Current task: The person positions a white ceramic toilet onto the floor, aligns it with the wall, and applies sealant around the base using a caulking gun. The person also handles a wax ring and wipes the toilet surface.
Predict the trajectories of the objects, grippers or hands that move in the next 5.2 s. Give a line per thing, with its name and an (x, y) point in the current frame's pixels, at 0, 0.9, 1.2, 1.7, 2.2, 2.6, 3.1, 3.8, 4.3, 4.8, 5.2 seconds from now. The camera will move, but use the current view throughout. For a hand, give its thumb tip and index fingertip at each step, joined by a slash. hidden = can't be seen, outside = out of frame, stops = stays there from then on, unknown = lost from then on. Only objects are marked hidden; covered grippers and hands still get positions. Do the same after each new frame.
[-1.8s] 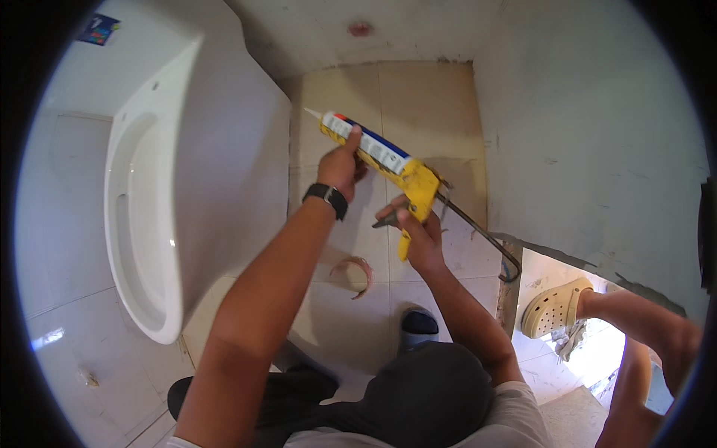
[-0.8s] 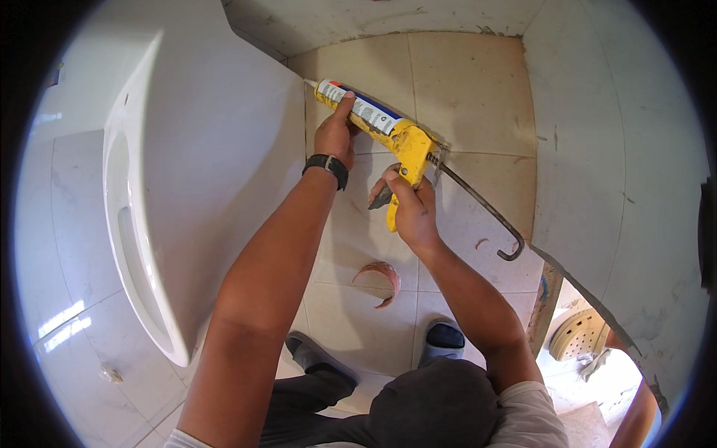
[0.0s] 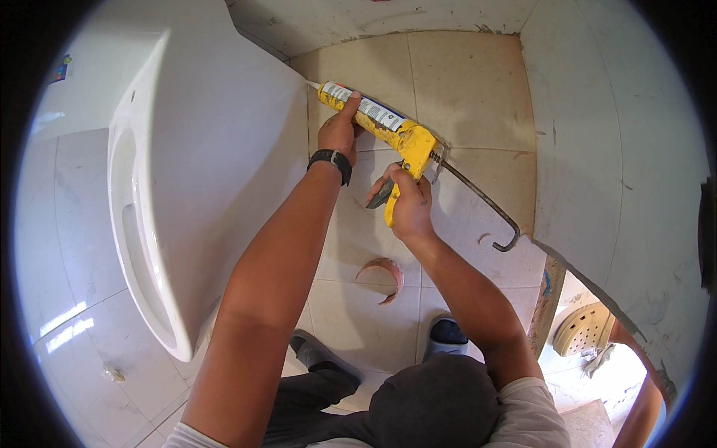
yellow caulking gun with sealant tube: (400, 134) (397, 143) (393, 148) (392, 153) (392, 156) (391, 159) (392, 164) (393, 169) (394, 172) stops
left hand: (356, 95)/(359, 106) (356, 101)/(359, 113) (356, 102)/(358, 115) (355, 105)/(357, 119) (355, 107)/(357, 121) (358, 112)/(357, 125) (356, 113)/(357, 129) (357, 115)/(361, 132) (358, 117)/(362, 135) stops
right hand: (394, 166)/(385, 172) (390, 177)/(380, 186) (384, 181)/(377, 189) (377, 188)/(373, 192) (378, 189)/(374, 194) (376, 194)/(372, 198) (377, 194)/(373, 199) (378, 197)/(373, 205) (379, 200)/(373, 209) (381, 206)/(374, 203) (382, 209)/(375, 204)

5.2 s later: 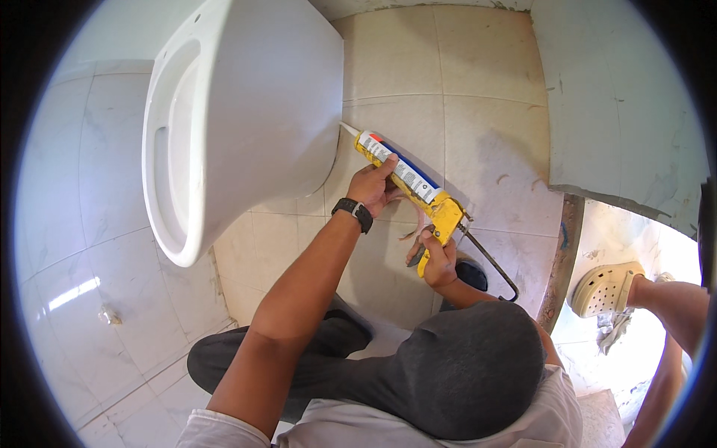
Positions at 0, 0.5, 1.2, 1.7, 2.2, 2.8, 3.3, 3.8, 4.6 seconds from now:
yellow caulking gun with sealant tube: (432, 202) (434, 204) (473, 121) (498, 116) (374, 264) (350, 295) (336, 294) (373, 285) (410, 208)
left hand: (393, 155)/(399, 164) (395, 158)/(399, 166) (474, 100)/(437, 95) (472, 84)/(433, 91) (196, 298)/(285, 205) (275, 199)/(319, 182) (196, 265)/(232, 218) (306, 193)/(351, 175) (384, 120)/(401, 131)
right hand: (425, 234)/(418, 227) (431, 237)/(420, 228) (542, 184)/(501, 181) (559, 217)/(512, 211) (428, 355)/(380, 330) (402, 398)/(372, 344) (425, 392)/(408, 334) (386, 391)/(389, 326) (382, 247)/(381, 240)

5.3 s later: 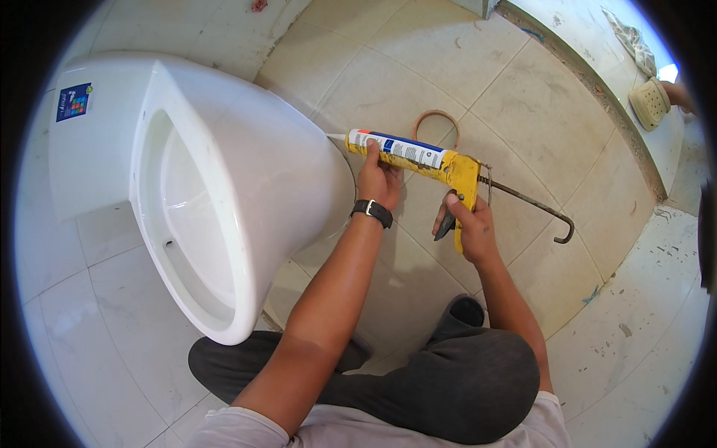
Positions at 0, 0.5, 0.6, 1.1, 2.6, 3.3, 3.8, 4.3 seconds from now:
yellow caulking gun with sealant tube: (437, 164) (435, 166) (434, 167) (435, 174) (443, 189) (439, 192) (440, 192) (443, 180)
left hand: (368, 141)/(384, 143) (365, 145)/(382, 145) (364, 145)/(381, 145) (367, 147)/(382, 147) (381, 152)/(395, 157) (386, 151)/(400, 162) (391, 150)/(403, 162) (398, 140)/(406, 153)
right hand: (449, 196)/(447, 203) (447, 198)/(446, 204) (446, 199)/(445, 205) (445, 203)/(443, 210) (451, 220)/(444, 230) (451, 230)/(444, 241) (450, 229)/(442, 243) (474, 217)/(455, 220)

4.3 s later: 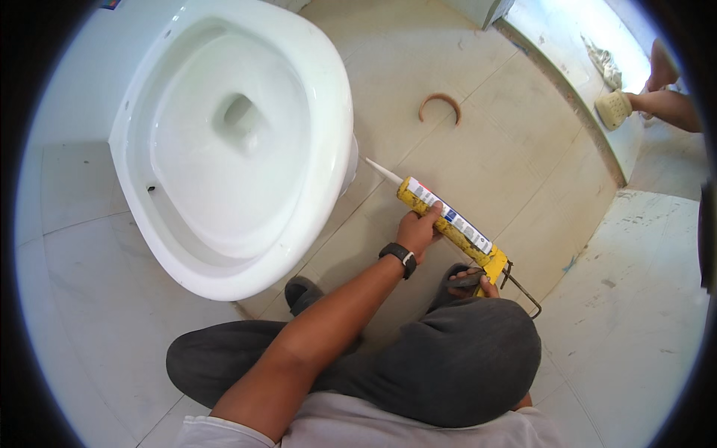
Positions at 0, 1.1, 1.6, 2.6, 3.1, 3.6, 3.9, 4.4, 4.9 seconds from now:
yellow caulking gun with sealant tube: (468, 239) (525, 143) (537, 123) (524, 109) stops
white rag: (603, 64) (603, 64) (603, 64) (582, 96) (570, 114) (686, 133) (685, 241) (125, 18) (92, 261)
left hand: (440, 204)/(441, 210) (462, 235)/(459, 209) (297, 328)/(299, 312) (114, 221)/(121, 223) unknown
right hand: (489, 274)/(474, 269) (553, 188)/(535, 198) (556, 156)/(561, 176) (428, 96)/(454, 93) (576, 124)/(584, 127) unknown

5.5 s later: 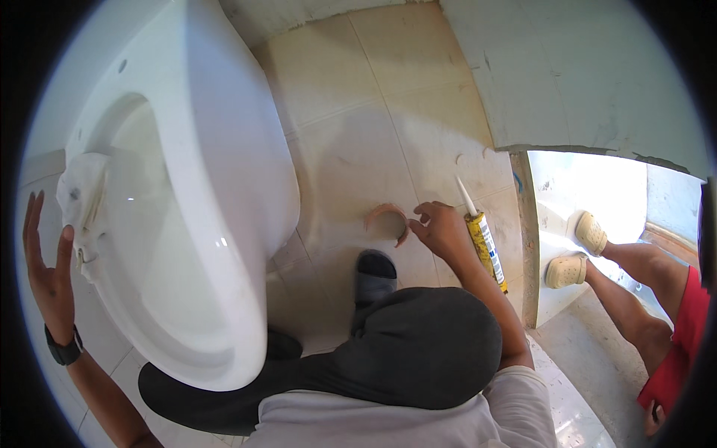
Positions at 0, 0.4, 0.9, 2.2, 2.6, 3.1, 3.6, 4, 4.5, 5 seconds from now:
broken orange pipe ring: (388, 223) (389, 181) (286, 92) (182, 40) (197, 27) (200, 21) (196, 23) (199, 21) (197, 19) (220, 19)
left hand: (65, 233)/(42, 200) (159, 262)/(115, 180) (303, 207)/(234, 1) (195, 68)/outside (210, 68)/outside (214, 57)/outside (206, 57)/outside (208, 52)/outside (210, 46)/outside (221, 65)/outside
right hand: (415, 223)/(421, 215) (403, 182)/(404, 184) (326, 95)/(337, 118) (278, 87)/(263, 77) (280, 95)/(263, 82) (285, 110)/(268, 95) (290, 123)/(275, 106) (292, 137)/(276, 115) (303, 152)/(283, 132) (381, 139)/(345, 105)

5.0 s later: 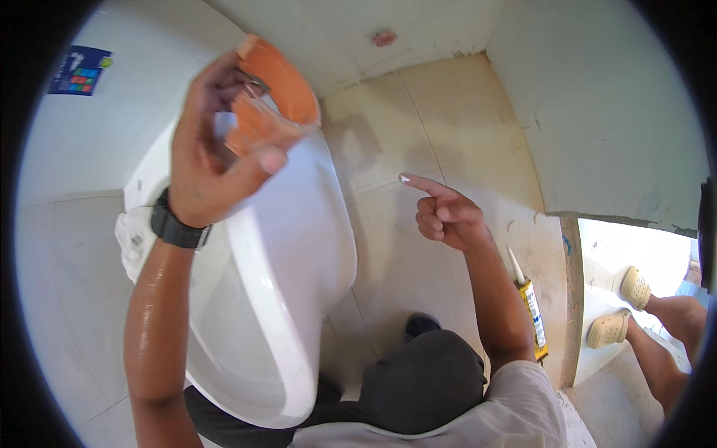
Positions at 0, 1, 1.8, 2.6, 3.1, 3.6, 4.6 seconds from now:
broken orange pipe ring: (272, 99) (285, 111) (260, 108) (242, 121) (247, 120) (251, 114) (250, 107)
left hand: (279, 157)/(241, 54) (286, 172)/(263, 64) (269, 165)/(237, 52) (203, 224)/(224, 61) (238, 218)/(222, 58) (259, 180)/(228, 58) (255, 171)/(227, 56)
right hand: (436, 215)/(402, 175) (395, 236)/(370, 140) (351, 168)/(351, 144) (338, 158)/(325, 134) (343, 173)/(329, 146) (350, 196)/(334, 164) (357, 231)/(344, 194)

